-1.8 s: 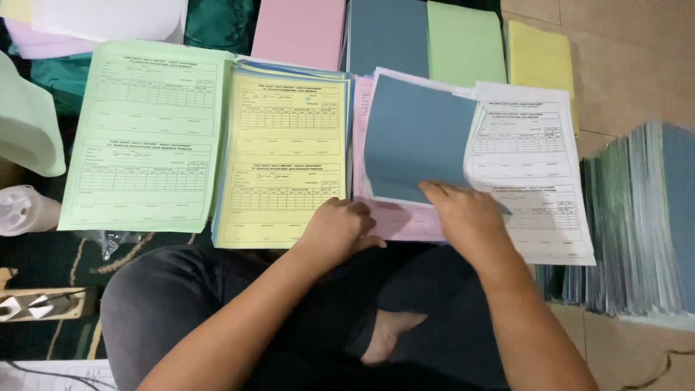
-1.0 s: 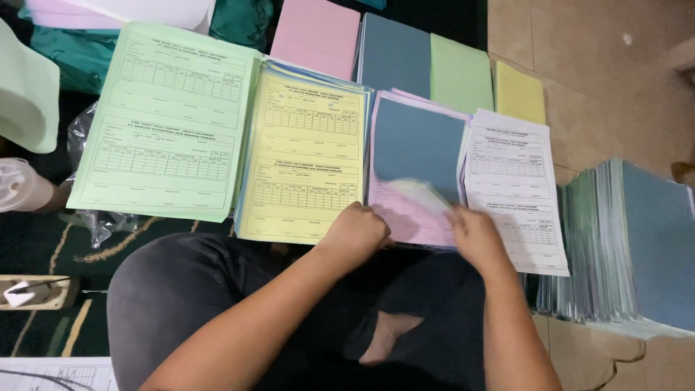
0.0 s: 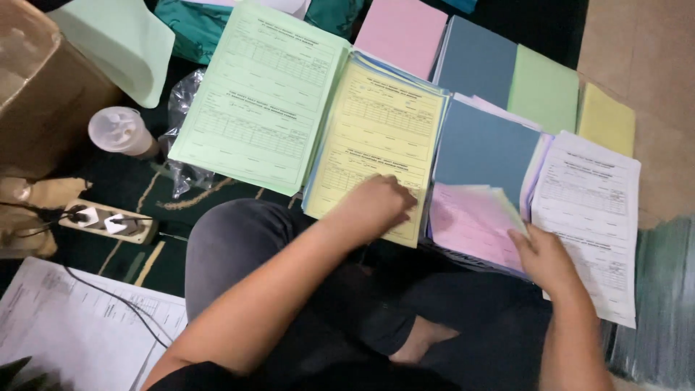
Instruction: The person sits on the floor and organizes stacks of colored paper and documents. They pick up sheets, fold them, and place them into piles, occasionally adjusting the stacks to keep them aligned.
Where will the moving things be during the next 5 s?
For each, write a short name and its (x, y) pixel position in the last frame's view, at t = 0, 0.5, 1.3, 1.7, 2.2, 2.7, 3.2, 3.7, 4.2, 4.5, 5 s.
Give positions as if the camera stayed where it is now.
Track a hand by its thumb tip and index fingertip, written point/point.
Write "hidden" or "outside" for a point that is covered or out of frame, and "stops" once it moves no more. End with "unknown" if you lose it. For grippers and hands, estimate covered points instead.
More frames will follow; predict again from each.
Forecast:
bundle of colored sheets with blue cover: (485, 179) (381, 128) (346, 57) (249, 73) (249, 76) (249, 77) (246, 75) (257, 87) (258, 86) (262, 90) (362, 57)
left hand: (405, 222)/(402, 214) (334, 222)/(320, 215) (216, 178)/(218, 145) (201, 169)/(203, 157) (197, 168)/(199, 152) (188, 161)/(190, 152) (181, 156)/(178, 143) (181, 159)/(173, 140) (183, 160)/(175, 143) (179, 149)/(143, 116) (308, 135)/(308, 115)
right hand: (515, 237)/(514, 231) (402, 205)/(380, 183) (368, 87)/(376, 99) (257, 146)/(249, 135) (254, 149)/(248, 141) (253, 148)/(247, 142) (259, 156)/(253, 146) (259, 161)/(255, 151) (256, 164)/(253, 151) (253, 167)/(254, 151) (381, 107)/(372, 126)

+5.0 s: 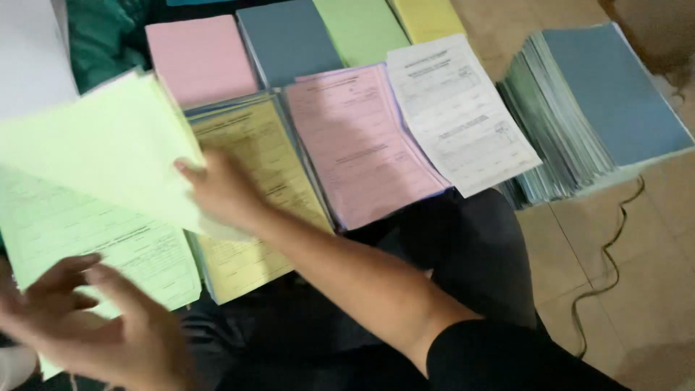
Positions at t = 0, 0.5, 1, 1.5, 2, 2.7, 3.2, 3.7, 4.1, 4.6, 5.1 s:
bundle of colored sheets with blue cover: (114, 147) (500, 67) (480, 113) (459, 121) (345, 141) (352, 145) (208, 160) (206, 191) (29, 238) (44, 253) (47, 255)
left hand: (104, 273)/(80, 262) (473, 206)/(468, 187) (489, 177)/(488, 173) (382, 229)/(358, 221) (360, 222)/(355, 219) (284, 247)/(271, 232) (244, 289)/(236, 286) (133, 306)/(109, 295) (84, 358)/(76, 345) (71, 372)/(42, 355) (52, 377)/(33, 379)
right hand: (182, 172)/(192, 192) (528, 115)/(513, 104) (498, 179)/(482, 162) (503, 157)/(503, 155) (397, 182)/(376, 180) (399, 181)/(404, 184) (281, 221)/(251, 216) (249, 213)/(257, 197) (106, 278)/(89, 273) (108, 314)/(105, 304) (105, 320)/(112, 303)

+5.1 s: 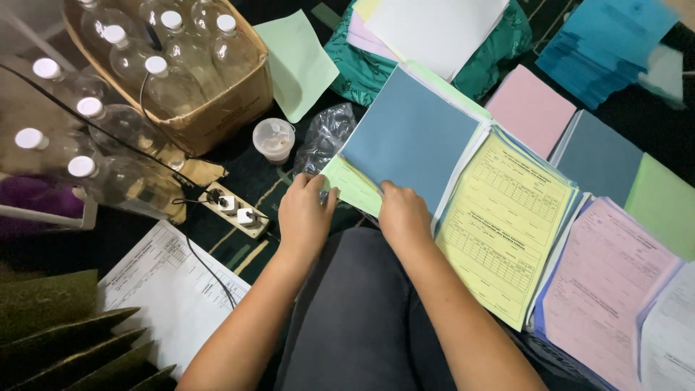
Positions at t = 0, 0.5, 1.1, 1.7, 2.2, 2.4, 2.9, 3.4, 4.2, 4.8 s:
bundle of colored sheets with blue cover: (413, 139) (413, 139) (421, 147) outside outside outside (656, 296) (630, 291) (508, 214) (568, 194)
left hand: (333, 192)/(323, 181) (332, 193)/(325, 181) (339, 161)/(333, 138) outside outside outside (568, 352)/(560, 341) (525, 301)/(521, 292) (442, 284)/(444, 270) (373, 211)/(374, 183)
right hand: (381, 197)/(385, 191) (385, 209)/(384, 191) (373, 201)/(381, 196) outside outside outside (658, 372)/(640, 345) (664, 358)/(678, 340) (495, 289)/(484, 269) (591, 231)/(596, 234)

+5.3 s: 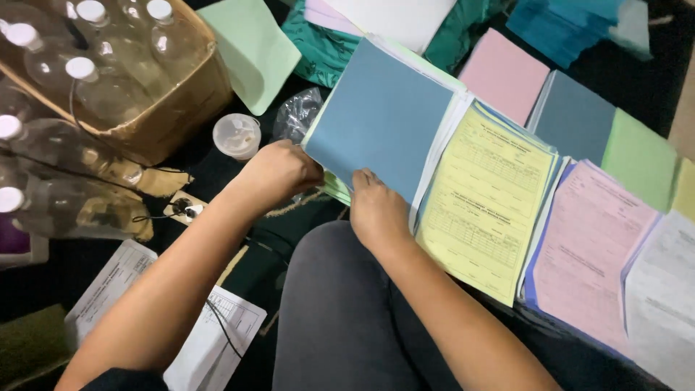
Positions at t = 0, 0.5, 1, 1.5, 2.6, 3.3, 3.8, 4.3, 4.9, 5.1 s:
bundle of colored sheets with blue cover: (386, 119) (622, 167) outside outside (649, 259) (600, 253) (499, 193) (495, 194) (398, 103) (384, 118)
left hand: (320, 184)/(316, 183) (612, 327)/(629, 320) (649, 381)/(644, 363) (643, 374)/(637, 361) (561, 321)/(551, 303) (511, 275)/(507, 260) (428, 266)/(426, 251) (454, 242)/(447, 243) (318, 186)/(314, 174) (317, 179)/(310, 180)
right hand: (354, 194)/(359, 180) outside outside outside/(686, 363) (647, 328)/(625, 300) (627, 310)/(627, 314) (497, 265)/(479, 241) (483, 261)/(483, 248) (390, 160)/(383, 148) (351, 186)/(359, 171)

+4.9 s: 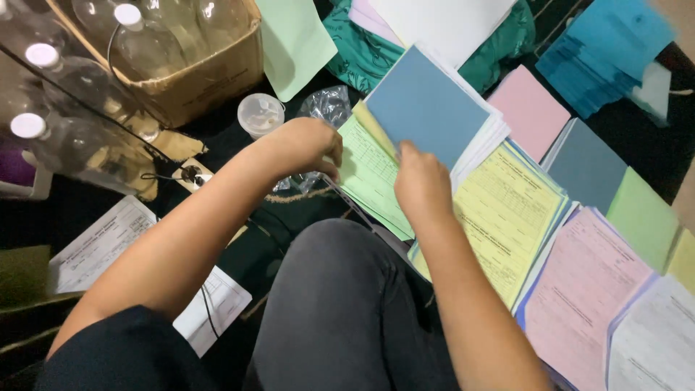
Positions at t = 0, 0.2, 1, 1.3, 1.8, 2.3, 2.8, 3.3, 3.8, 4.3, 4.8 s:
bundle of colored sheets with blue cover: (432, 114) (416, 126) (679, 218) outside outside outside (612, 310) (618, 316) (508, 228) (576, 211) (411, 136)
left hand: (336, 180)/(334, 167) (337, 173)/(329, 173) (598, 380)/(620, 382) outside outside (568, 373)/(565, 355) (528, 349)/(524, 345) (474, 296)/(482, 274) (429, 279)/(424, 274) (359, 196)/(357, 168) (336, 187)/(334, 180)
right hand: (413, 168)/(407, 156) (369, 187)/(379, 174) outside outside outside outside (596, 383)/(580, 357) (651, 362)/(653, 366) (476, 302)/(472, 278) (602, 245)/(609, 245) (385, 199)/(380, 186)

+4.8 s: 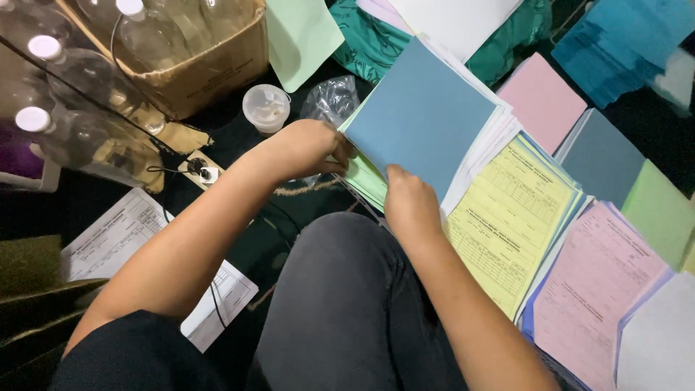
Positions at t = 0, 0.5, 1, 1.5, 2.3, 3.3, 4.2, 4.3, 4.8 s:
bundle of colored sheets with blue cover: (424, 122) (537, 129) (571, 273) (625, 291) (691, 329) (644, 301) (598, 291) (585, 301) (620, 277)
left hand: (346, 175)/(344, 168) (439, 132)/(405, 70) (526, 219)/(505, 197) (555, 250)/(566, 214) (624, 252)/(650, 226) (586, 249)/(595, 208) (533, 235)/(540, 235) (520, 221)/(531, 226) (545, 248)/(554, 211)
right hand: (396, 187)/(391, 174) (566, 200)/(577, 211) (674, 322)/(631, 312) (663, 351)/outside outside (680, 357)/outside (642, 353)/(654, 348) (630, 357)/(640, 336) (633, 338)/(659, 320)

